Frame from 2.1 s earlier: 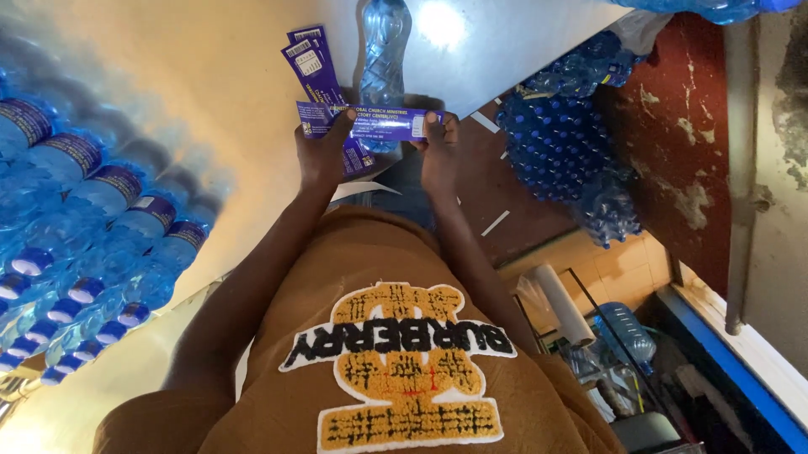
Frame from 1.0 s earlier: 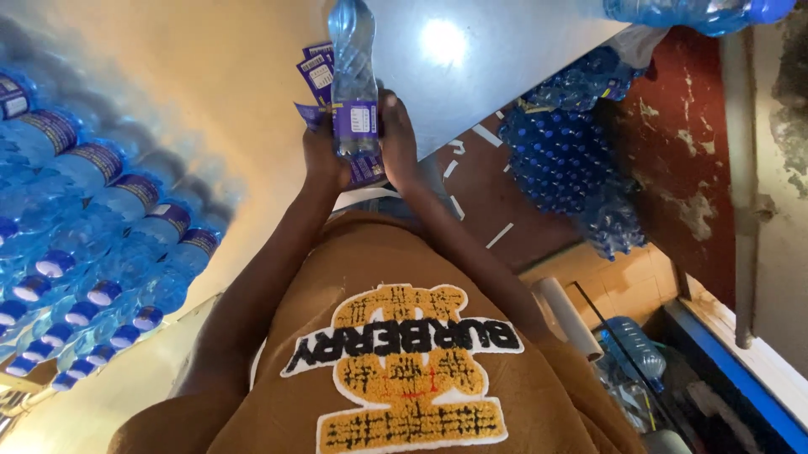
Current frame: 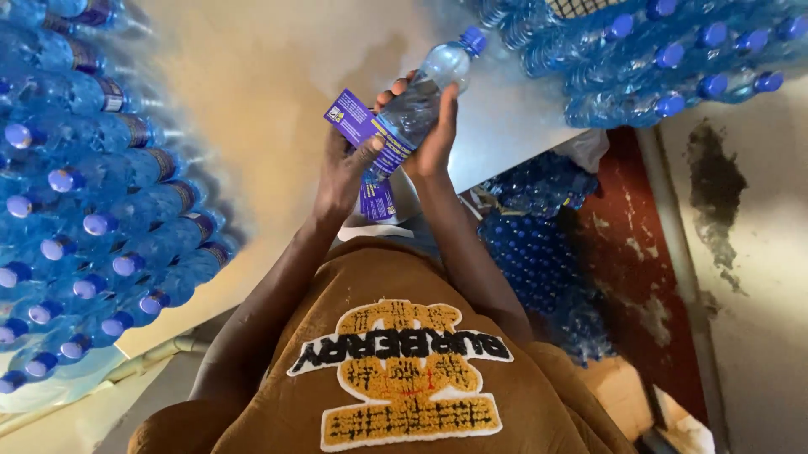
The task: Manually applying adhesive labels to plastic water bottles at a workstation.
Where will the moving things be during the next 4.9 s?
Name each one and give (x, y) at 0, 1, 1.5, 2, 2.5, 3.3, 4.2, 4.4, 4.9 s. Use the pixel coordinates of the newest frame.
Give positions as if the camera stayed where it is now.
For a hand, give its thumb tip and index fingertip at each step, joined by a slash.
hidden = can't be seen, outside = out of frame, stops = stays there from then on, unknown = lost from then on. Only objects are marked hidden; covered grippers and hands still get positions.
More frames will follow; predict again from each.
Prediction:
blue plastic water bottle: (423, 98) (385, 136) (200, 86) hidden hidden hidden hidden hidden hidden
purple adhesive label: (383, 143) (351, 192) hidden hidden hidden hidden hidden hidden hidden
purple adhesive label: hidden hidden hidden (355, 172) (363, 182) (368, 186) (388, 156) (388, 153) (401, 202)
left hand: (383, 141)/(372, 118) (331, 160)/(335, 158) (232, 87)/(170, 82) (94, 27)/(49, 41) (219, 113)/(184, 102) (361, 168)/(356, 140) (394, 138)/(395, 125) (383, 139)/(382, 128) (407, 187)/(411, 182)
right hand: (452, 87)/(408, 80) (437, 119)/(371, 96) (290, 128)/(312, 80) (346, 137)/(359, 126) (349, 135)/(346, 127) (373, 147)/(381, 139) (423, 147)/(420, 127) (427, 149)/(419, 140) (435, 190)/(425, 179)

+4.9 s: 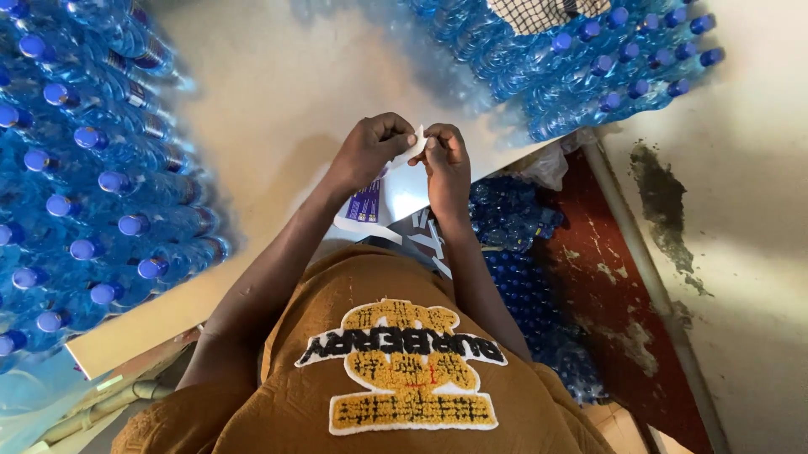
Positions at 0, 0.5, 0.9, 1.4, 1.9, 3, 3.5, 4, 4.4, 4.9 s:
purple adhesive label: (407, 149) (329, 130) (397, 187) (434, 186) (663, 233) (454, 129) (421, 180) (419, 181) (416, 181) (412, 181)
left hand: (410, 138)/(414, 136) (298, 106)/(300, 109) (388, 169)/(382, 161) (393, 160)/(389, 164) (459, 192)/(447, 171) (442, 181)/(428, 156) (418, 159)/(404, 159) (419, 163)/(405, 166) (417, 159)/(404, 164) (413, 157)/(401, 162)
right hand: (434, 137)/(425, 134) (426, 218)/(433, 217) (417, 204)/(414, 189) (464, 184)/(462, 182) (686, 247)/(687, 251) (480, 168)/(493, 160) (454, 185)/(451, 194) (454, 185)/(447, 194) (452, 185)/(446, 196) (446, 184)/(442, 194)

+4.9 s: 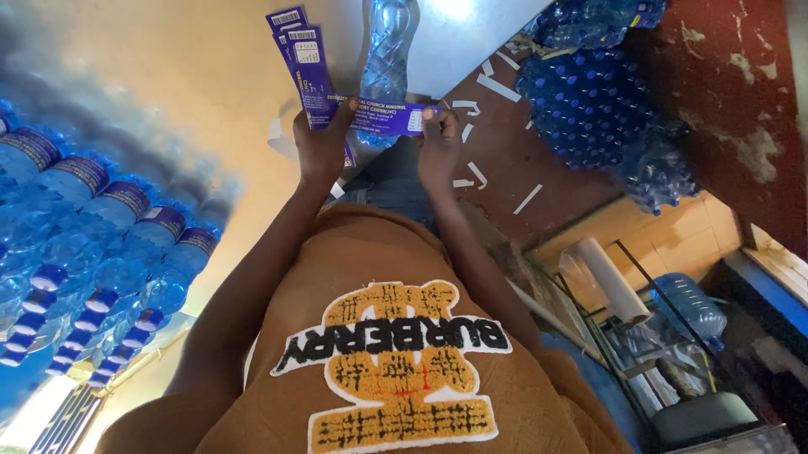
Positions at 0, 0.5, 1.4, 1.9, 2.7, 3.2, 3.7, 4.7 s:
blue plastic water bottle: (385, 61) (359, 60) (329, 47) (322, 91) (338, 218) (202, 175) (8, 80) hidden
purple adhesive label: (376, 117) (355, 108) (315, 106) (260, 151) (300, 271) hidden hidden hidden
purple adhesive label: hidden hidden hidden hidden hidden hidden (298, 131) (288, 145)
left hand: (361, 95)/(348, 102) (322, 84)/(324, 81) (282, 84)/(292, 79) (283, 168)/(271, 128) (268, 250)/(285, 201) (255, 159)/(176, 123) (36, 52)/outside (275, 95)/(293, 94)
right hand: (429, 109)/(426, 122) (395, 89)/(387, 97) (318, 25)/(319, 15) (399, 72)/(287, 24) (387, 126)/(305, 224) (148, 216)/(125, 167) (295, 101)/(312, 62) (300, 119)/(279, 129)

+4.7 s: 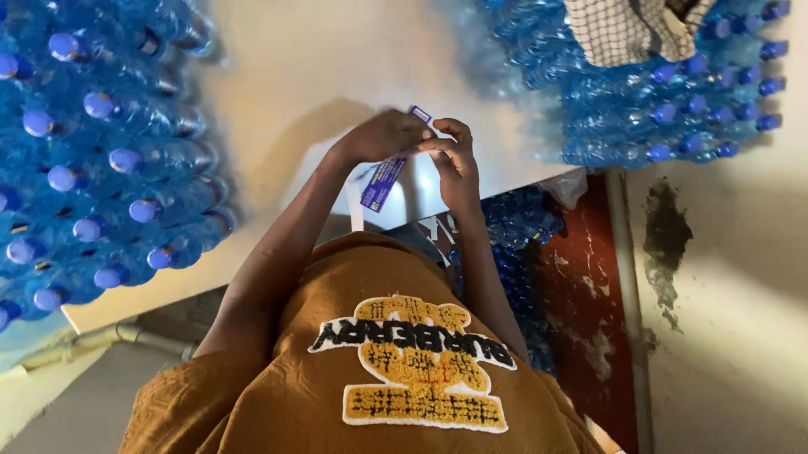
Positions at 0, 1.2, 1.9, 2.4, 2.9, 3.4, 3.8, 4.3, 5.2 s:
blue plastic water bottle: hidden hidden hidden hidden hidden (352, 2) (333, 65) (326, 57) (326, 57)
purple adhesive label: (390, 168) (365, 187) (408, 211) (650, 223) (609, 210) (545, 141) (370, 40) (335, 108) (326, 116)
white backing paper strip: hidden hidden hidden (384, 230) (368, 240) (368, 240) (368, 240) (368, 240) hidden
left hand: (418, 131)/(427, 136) (340, 171)/(337, 173) (418, 225)/(411, 201) (385, 231)/(383, 220) unknown
right hand: (434, 147)/(421, 145) (409, 213)/(420, 193) (414, 222)/(417, 208) (684, 277)/(680, 270) (617, 247)/(615, 240) (564, 150)/(584, 143) (419, 57)/(433, 42) (371, 89)/(372, 98) (361, 72)/(360, 88)

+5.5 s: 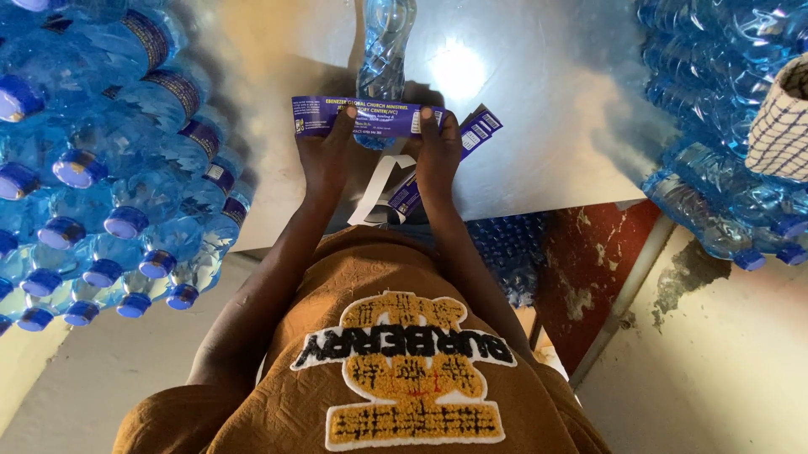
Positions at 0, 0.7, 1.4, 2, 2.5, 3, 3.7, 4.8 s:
blue plastic water bottle: (383, 61) (342, 67) (342, 76) (403, 192) (414, 238) (329, 114) (173, 37) hidden
purple adhesive label: (371, 119) (327, 113) (316, 122) (326, 256) (355, 308) (304, 183) hidden hidden
stack of purple labels: (442, 164) (442, 164) (442, 164) (442, 164) (442, 164) (442, 164) (442, 164) (439, 180)
white backing paper strip: (375, 188) (375, 188) (375, 188) (375, 188) (375, 188) (375, 188) (375, 188) (316, 232)
left hand: (353, 116)/(342, 107) (317, 102)/(329, 105) (308, 112)/(305, 109) (315, 228)/(312, 200) (328, 276)/(317, 265) (235, 173)/(237, 150) (235, 105)/(175, 81) (337, 259)/(313, 230)
right hand: (425, 105)/(422, 116) (367, 107)/(373, 102) (327, 64)/(349, 38) (479, 226)/(358, 197) (510, 230)/(392, 228) (297, 163)/(316, 108) (253, 95)/(235, 45) (474, 145)/(497, 136)

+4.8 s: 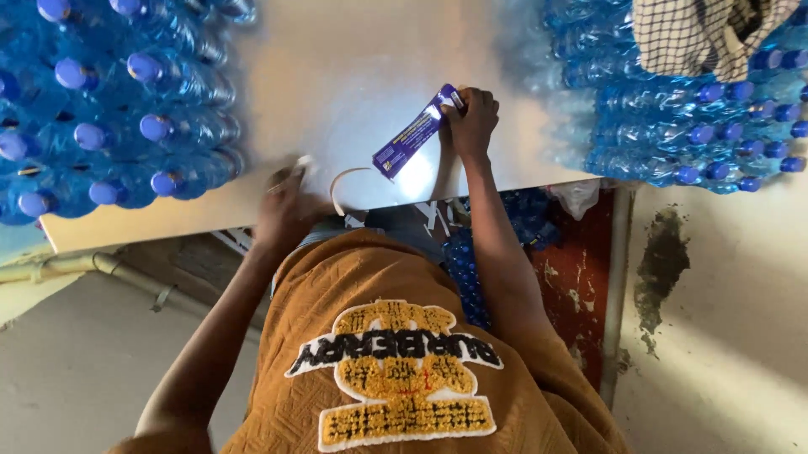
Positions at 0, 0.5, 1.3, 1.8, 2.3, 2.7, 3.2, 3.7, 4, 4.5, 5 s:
purple adhesive label: (417, 132) (430, 123) (470, 138) (409, 80) (428, 145) (423, 153) (666, 128) (518, 133) (537, 115) outside (391, 61)
white backing paper strip: hidden hidden hidden hidden hidden (389, 181) (260, 200) (258, 188) (256, 180) (254, 166) (254, 166)
left hand: (322, 203)/(303, 157) (375, 236)/(382, 228) (469, 120)/(470, 116) (375, 63)/(377, 58) (421, 125)/(420, 116) (385, 106)/(385, 117) (296, 242)/(305, 229) outside outside outside (372, 42)/(367, 43)
right hand: (442, 106)/(459, 96) (474, 95)/(464, 88) (491, 132)/(485, 129) (455, 159)/(454, 162) (449, 163)/(455, 134) (453, 148)/(452, 138) (693, 165)/(662, 177) (541, 165)/(549, 166) (545, 134)/(556, 128) (509, 38)/(543, 16) (423, 74)/(443, 57)

